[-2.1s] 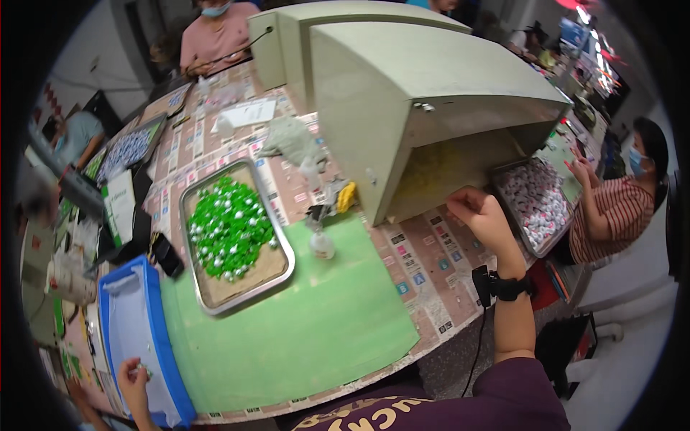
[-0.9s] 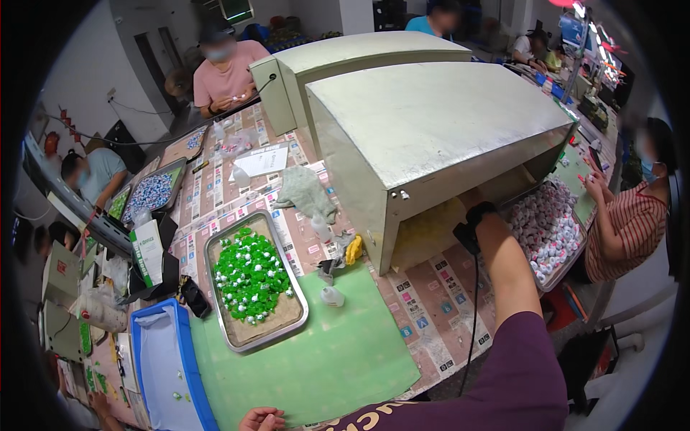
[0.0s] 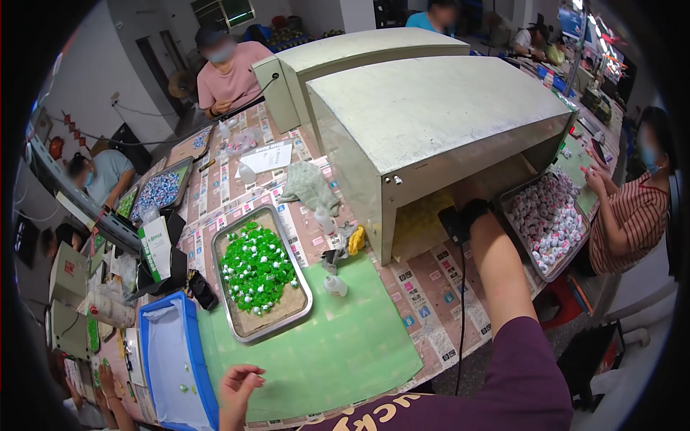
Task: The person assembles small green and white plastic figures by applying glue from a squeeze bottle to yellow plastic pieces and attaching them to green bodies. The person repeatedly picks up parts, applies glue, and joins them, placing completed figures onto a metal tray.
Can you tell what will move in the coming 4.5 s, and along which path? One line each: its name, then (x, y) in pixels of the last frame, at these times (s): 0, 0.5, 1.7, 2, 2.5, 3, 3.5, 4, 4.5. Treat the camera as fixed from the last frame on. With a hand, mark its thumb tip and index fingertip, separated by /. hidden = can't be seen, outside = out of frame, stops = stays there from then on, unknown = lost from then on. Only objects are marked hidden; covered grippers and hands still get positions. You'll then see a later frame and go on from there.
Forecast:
handful of yellow plastic pieces: hidden hidden (312, 346) (301, 349) (295, 355) stops
left hand: (254, 375)/(255, 369) (248, 326)/(250, 320) (303, 349)/(297, 335) (301, 349)/(296, 338) (302, 355)/(302, 344) (305, 353)/(303, 348) (298, 348)/(296, 346) (289, 343)/(295, 338) (299, 353)/(301, 344)
right hand: (441, 183)/(446, 170) (453, 187)/(449, 186) (311, 331)/(305, 331) (311, 347)/(300, 331) (321, 358)/(313, 340) (330, 339)/(333, 334) (456, 180)/(452, 169) (339, 365)/(324, 337) (351, 346)/(344, 334)

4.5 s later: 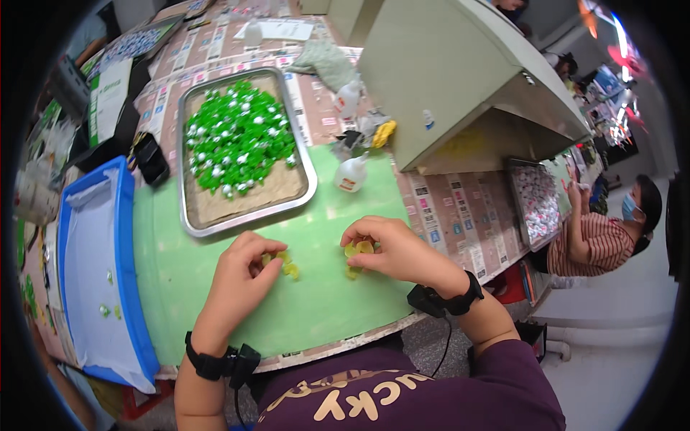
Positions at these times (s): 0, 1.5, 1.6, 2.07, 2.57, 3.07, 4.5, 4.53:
white squeeze glue bottle with red label: (351, 175) (351, 175) (354, 173) (361, 182) (356, 249) (336, 260) stops
translucent yellow plastic cap piece: (267, 259) (270, 254) (277, 257) (270, 247) (278, 247) hidden (280, 249) (280, 249)
left hand: (277, 264)/(281, 251) (261, 245)/(269, 238) (265, 247)/(273, 239) (276, 260)/(276, 228) (284, 261)/(277, 229) unknown
right hand: (352, 262)/(346, 245) (368, 201)/(373, 172) (354, 187)/(361, 158) (351, 203)/(352, 166) (328, 281)/(353, 217) (311, 285)/(325, 234) stops

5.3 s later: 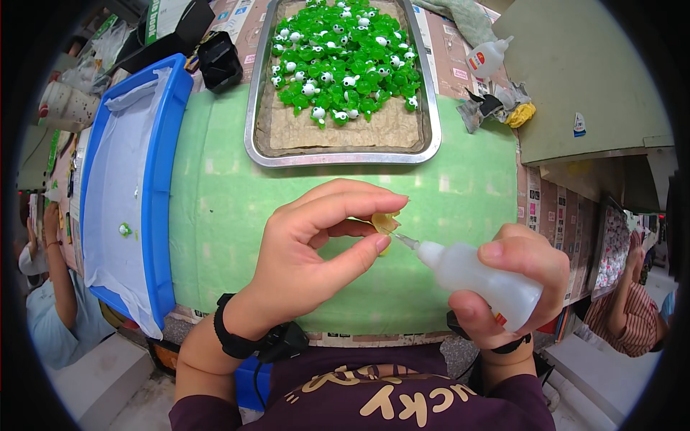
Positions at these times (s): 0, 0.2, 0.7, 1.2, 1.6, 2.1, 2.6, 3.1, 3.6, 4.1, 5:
white squeeze glue bottle with red label: (485, 281) (490, 284) (496, 281) (489, 278) (489, 283) (559, 250) (482, 143) (476, 141) stops
translucent yellow plastic cap piece: (385, 223) (385, 223) (382, 217) (383, 219) (382, 222) (380, 220) (316, 151) (295, 129) (329, 157) (366, 189) (370, 203)
green and white plastic figure body: hidden hidden hidden hidden hidden hidden hidden hidden (383, 133) (417, 189) (381, 204)
left hand: (380, 239)/(398, 200) (379, 239)/(397, 200) (383, 242)/(388, 187) (382, 244)/(389, 188) (379, 243)/(392, 197) (378, 241)/(388, 193) (320, 171)/(316, 124) (299, 150)/(297, 110) unknown
right hand: (433, 295)/(496, 246) (439, 303)/(501, 250) (438, 306)/(502, 255) (433, 297)/(498, 247) (436, 299)/(502, 253) (564, 293)/(592, 207) (485, 151)/(508, 126) (389, 121)/(380, 106) (396, 135)/(386, 125) (429, 189)/(421, 169) (395, 216)/(402, 196)

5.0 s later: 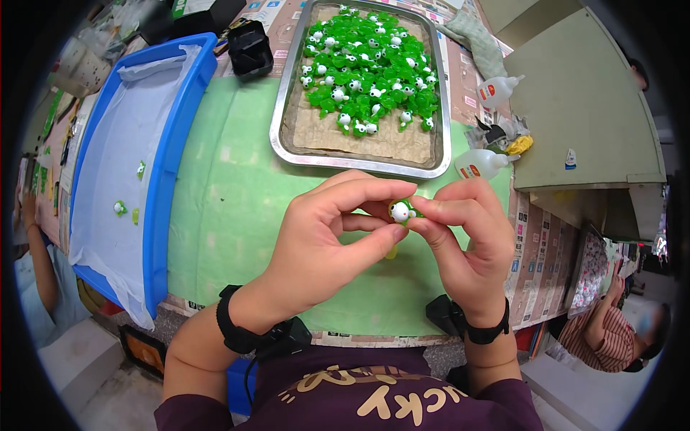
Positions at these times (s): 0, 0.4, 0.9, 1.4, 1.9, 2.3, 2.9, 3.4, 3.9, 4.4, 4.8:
translucent yellow plastic cap piece: (394, 209) (393, 209) (397, 213) (408, 234) (400, 223) (395, 263) (394, 256) (411, 244) (407, 262) (408, 281) (417, 266)
green and white plastic figure body: (403, 211) (403, 211) (406, 211) (419, 234) (403, 229) (393, 283) (393, 272) (412, 255) (411, 269) (414, 289) (422, 277)
left hand: (394, 230)/(411, 187) (395, 230)/(410, 186) (394, 231)/(398, 173) (394, 237)/(401, 199) (396, 239)/(398, 208) (378, 292)/(362, 222) (369, 289)/(394, 218) (417, 278)/(414, 221) (418, 307)/(411, 250) (416, 322)/(402, 275) (419, 314)/(419, 243)
right hand: (413, 223)/(424, 205) (414, 222)/(424, 209) (416, 222)/(427, 208) (426, 238)/(434, 220) (418, 244)/(427, 222) (435, 282)/(487, 252) (424, 296)/(462, 263) (415, 276)/(436, 256) (414, 281)/(430, 272) (416, 304)/(430, 298) (427, 289)/(436, 293)

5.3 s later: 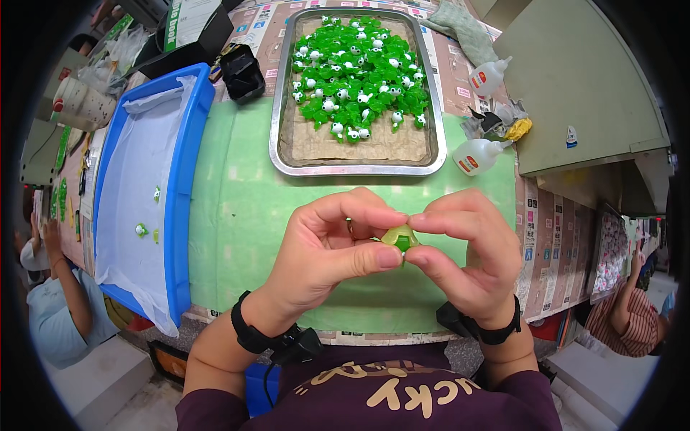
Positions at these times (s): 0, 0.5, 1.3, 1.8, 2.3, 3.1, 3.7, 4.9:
translucent yellow plastic cap piece: (398, 235) (399, 240) (394, 226) (397, 252) (398, 285) (399, 287) (380, 275) (400, 280)
green and white plastic figure body: (403, 245) (407, 251) (403, 232) (408, 252) (411, 283) (414, 289) (384, 290) (398, 292)
left hand: (389, 263)/(395, 220) (393, 262)/(400, 227) (388, 250)/(393, 208) (396, 273)/(400, 238) (392, 294)/(392, 264) (408, 303)/(400, 274) (372, 299)/(373, 248) (392, 300)/(384, 241)
right hand: (409, 251)/(422, 222) (420, 244)/(418, 229) (404, 261)/(410, 240) (407, 265)/(423, 253) (419, 298)/(428, 288) (407, 308)/(424, 293) (399, 306)/(413, 282) (403, 303)/(405, 277)

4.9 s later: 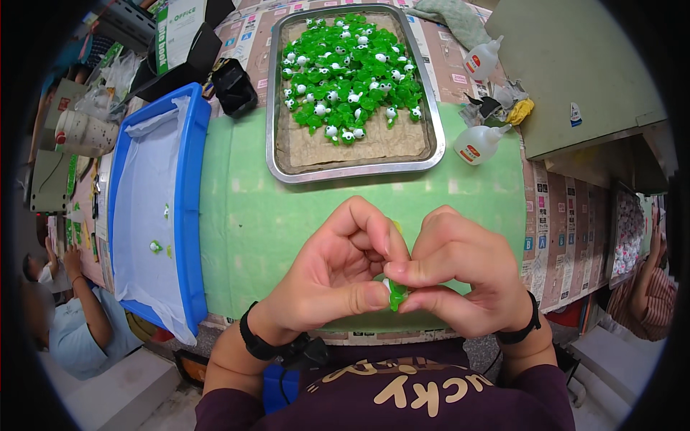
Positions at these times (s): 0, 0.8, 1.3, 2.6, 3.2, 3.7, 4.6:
translucent yellow plastic cap piece: (396, 282) (395, 264) (396, 270) (391, 285) (394, 268) (391, 275) (396, 240)
green and white plastic figure body: (395, 294) (393, 273) (395, 277) (391, 302) (393, 282) (389, 295) (383, 248)
left hand: (387, 303)/(377, 244) (379, 274)/(395, 235) (389, 280)/(384, 257) (379, 316)/(368, 281) (384, 292)/(380, 257) (371, 300)/(378, 281) (395, 271)/(404, 207)
right hand: (403, 304)/(400, 279) (402, 286)/(398, 249) (391, 296)/(396, 262) (399, 308)/(430, 273) (408, 286)/(422, 278) (420, 294)/(416, 299) (405, 255)/(405, 225)

